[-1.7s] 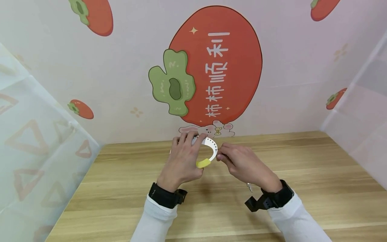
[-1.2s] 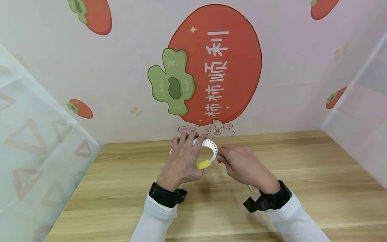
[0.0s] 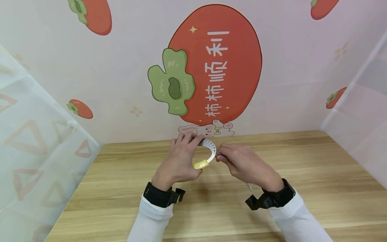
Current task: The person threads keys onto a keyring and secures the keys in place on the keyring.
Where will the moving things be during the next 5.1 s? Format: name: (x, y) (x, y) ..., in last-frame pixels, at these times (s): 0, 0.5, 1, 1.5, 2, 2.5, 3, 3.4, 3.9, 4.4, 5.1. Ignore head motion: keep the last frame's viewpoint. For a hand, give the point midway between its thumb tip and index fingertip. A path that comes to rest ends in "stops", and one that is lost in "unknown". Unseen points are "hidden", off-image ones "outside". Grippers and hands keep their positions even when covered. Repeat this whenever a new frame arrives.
key with green tag: hidden (227, 155) (230, 156) (220, 164) (217, 164) (215, 164) (216, 166) (214, 165) stops

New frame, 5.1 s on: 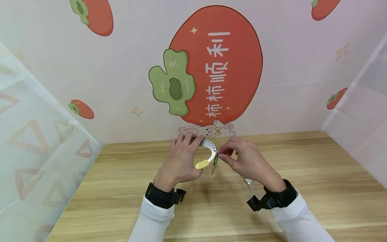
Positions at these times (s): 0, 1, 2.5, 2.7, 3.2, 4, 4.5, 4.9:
metal perforated keyring with yellow grip: (203, 153) (203, 154) (204, 153) (204, 152) (203, 149) (202, 146) stops
key with green tag: (215, 164) (213, 168) (217, 165) (215, 165) (216, 161) (213, 157) stops
key with blue tag: hidden (243, 167) hidden hidden hidden (238, 156) (236, 153) (237, 151)
left hand: (200, 154) (200, 154) (201, 152) (201, 151) (201, 147) (200, 144) stops
right hand: (217, 158) (228, 150) (240, 161) (240, 161) (240, 158) (237, 146) (235, 140) (233, 137)

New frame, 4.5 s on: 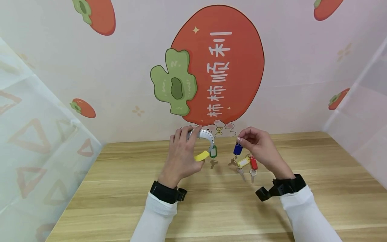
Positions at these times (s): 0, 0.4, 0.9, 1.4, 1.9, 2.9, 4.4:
key with blue tag: (236, 153) (238, 151) (240, 145) (245, 143) (245, 144) hidden (243, 148)

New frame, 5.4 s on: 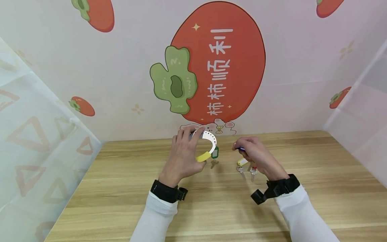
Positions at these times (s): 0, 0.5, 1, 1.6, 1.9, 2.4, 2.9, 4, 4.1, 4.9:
right hand: (232, 148) (231, 148) (227, 145) (227, 141) (229, 140) (230, 137) stops

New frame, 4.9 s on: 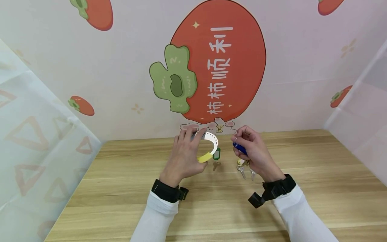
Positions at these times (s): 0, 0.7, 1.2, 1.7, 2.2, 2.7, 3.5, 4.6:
key with blue tag: (242, 150) (240, 151) (240, 151) (236, 155) (237, 154) (225, 147) (232, 149) (240, 147)

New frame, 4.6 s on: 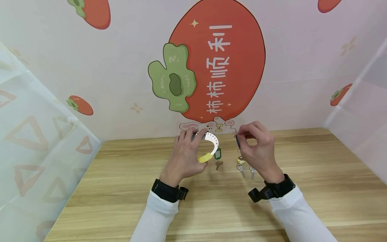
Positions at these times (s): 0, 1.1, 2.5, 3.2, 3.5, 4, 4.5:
key with blue tag: (239, 147) (232, 150) (245, 150) (243, 150) hidden hidden hidden
right hand: (237, 134) (233, 137) (239, 131) (234, 141) (234, 147) stops

